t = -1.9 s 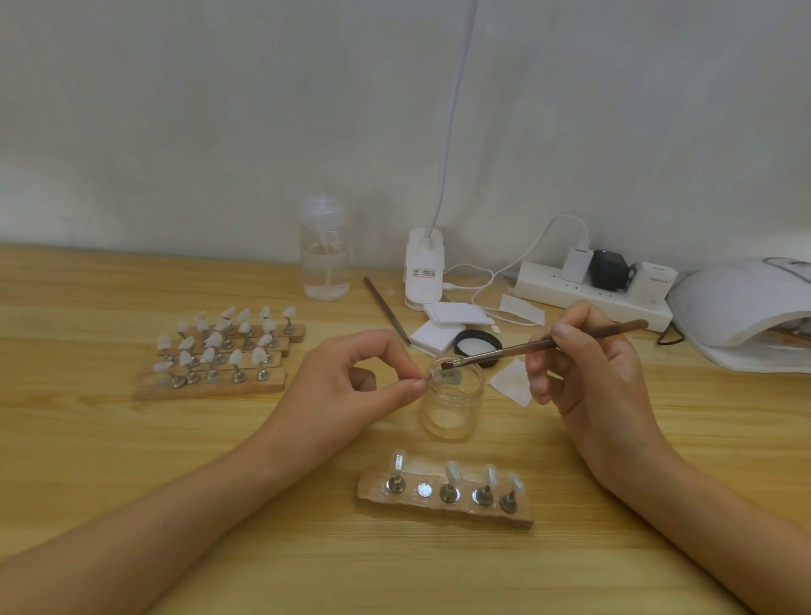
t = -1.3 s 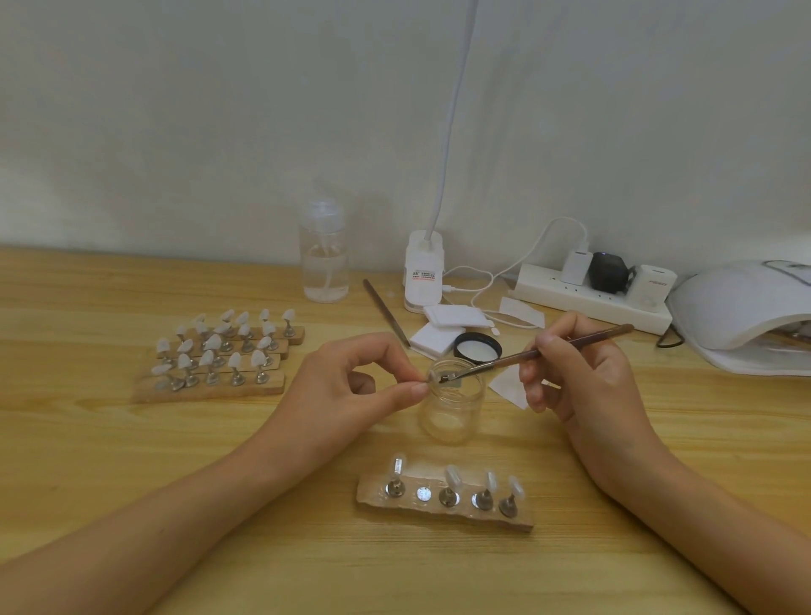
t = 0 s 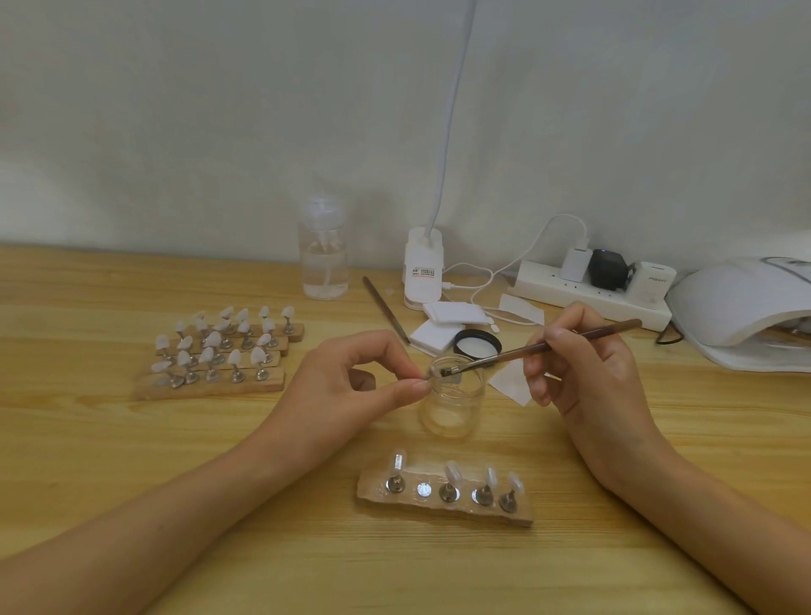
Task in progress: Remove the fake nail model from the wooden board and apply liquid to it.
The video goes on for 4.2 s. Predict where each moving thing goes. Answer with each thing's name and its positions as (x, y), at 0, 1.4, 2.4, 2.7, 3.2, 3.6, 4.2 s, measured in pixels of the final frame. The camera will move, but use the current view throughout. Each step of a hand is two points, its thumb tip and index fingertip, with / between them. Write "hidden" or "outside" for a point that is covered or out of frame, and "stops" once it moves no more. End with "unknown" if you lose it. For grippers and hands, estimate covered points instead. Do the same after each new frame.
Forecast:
brown-handled nail brush: (541, 346) (538, 344) (533, 350) (538, 347) (582, 339) (608, 338) (577, 344)
fake nail on metal stand: (435, 377) (433, 375) (433, 376) (432, 376) (432, 377) (423, 355) (449, 486)
left hand: (431, 388)/(416, 387) (426, 387)/(413, 388) (427, 387)/(415, 384) (425, 386)/(413, 385) (426, 386)/(414, 387) (416, 366)/(411, 364) (448, 498)/(455, 490)
right hand: (537, 326)/(548, 348) (536, 324)/(541, 344) (531, 331)/(537, 350) (536, 326)/(545, 349) (580, 326)/(586, 337) (604, 326)/(613, 332) (575, 326)/(581, 331)

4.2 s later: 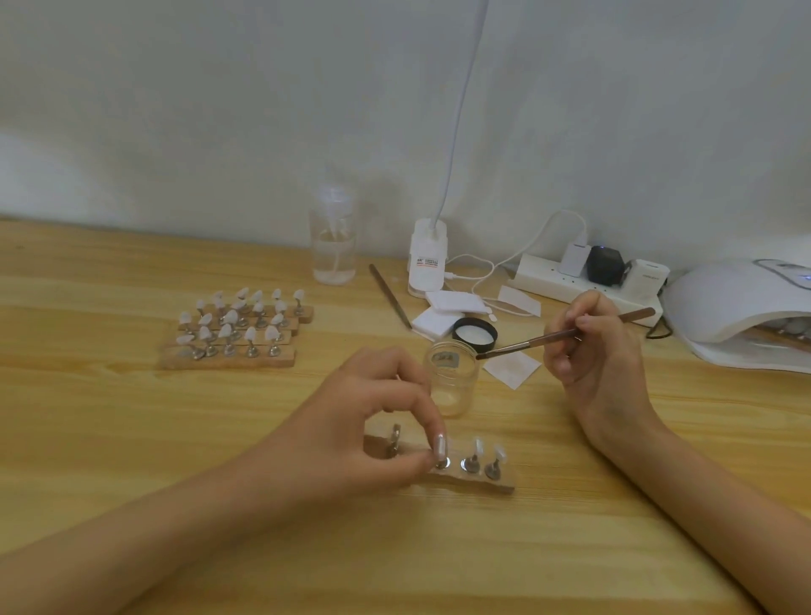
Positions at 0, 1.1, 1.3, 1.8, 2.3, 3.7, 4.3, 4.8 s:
brown-handled nail brush: (566, 334) (561, 332) (560, 331) (559, 319) (502, 333) (525, 331) (521, 336) (526, 331)
fake nail on metal stand: (440, 450) (402, 446) stops
fake nail on metal stand: (437, 448) (437, 448) (437, 448) (431, 452) (423, 320) (431, 352) stops
left hand: (439, 462)/(445, 455) (400, 458)/(401, 456) (403, 456)/(408, 445) (426, 463)/(431, 460) (434, 339)/(432, 329) (423, 363)/(418, 362) stops
right hand: (566, 318)/(569, 321) (565, 315)/(564, 319) (565, 314)/(563, 317) (563, 301)/(563, 317) (489, 318)/(499, 332) (536, 315)/(534, 331) (533, 315)/(529, 334) (534, 312)/(534, 329)

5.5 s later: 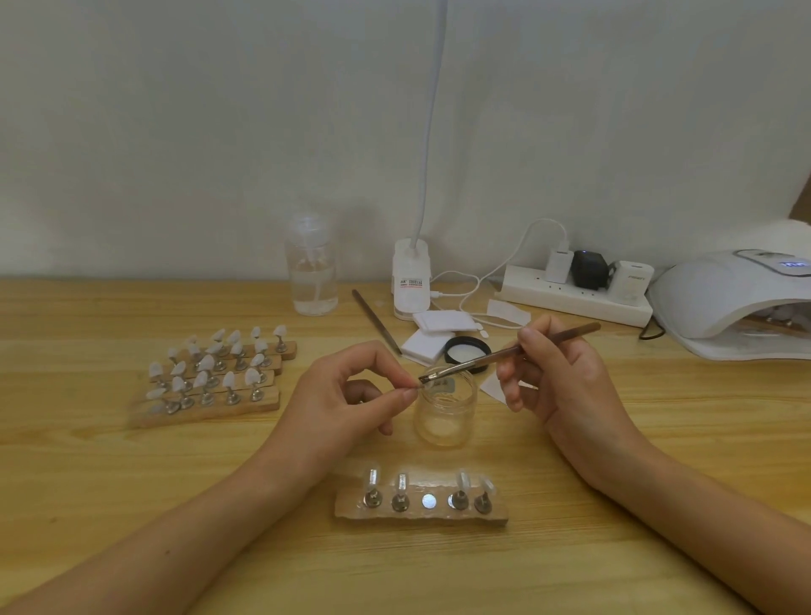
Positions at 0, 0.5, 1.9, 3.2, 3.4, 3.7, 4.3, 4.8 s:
brown-handled nail brush: (509, 351) (520, 347) stops
left hand: (418, 393)/(411, 391) (418, 394)/(411, 392) (423, 400)/(408, 397) (430, 402)/(415, 397) stops

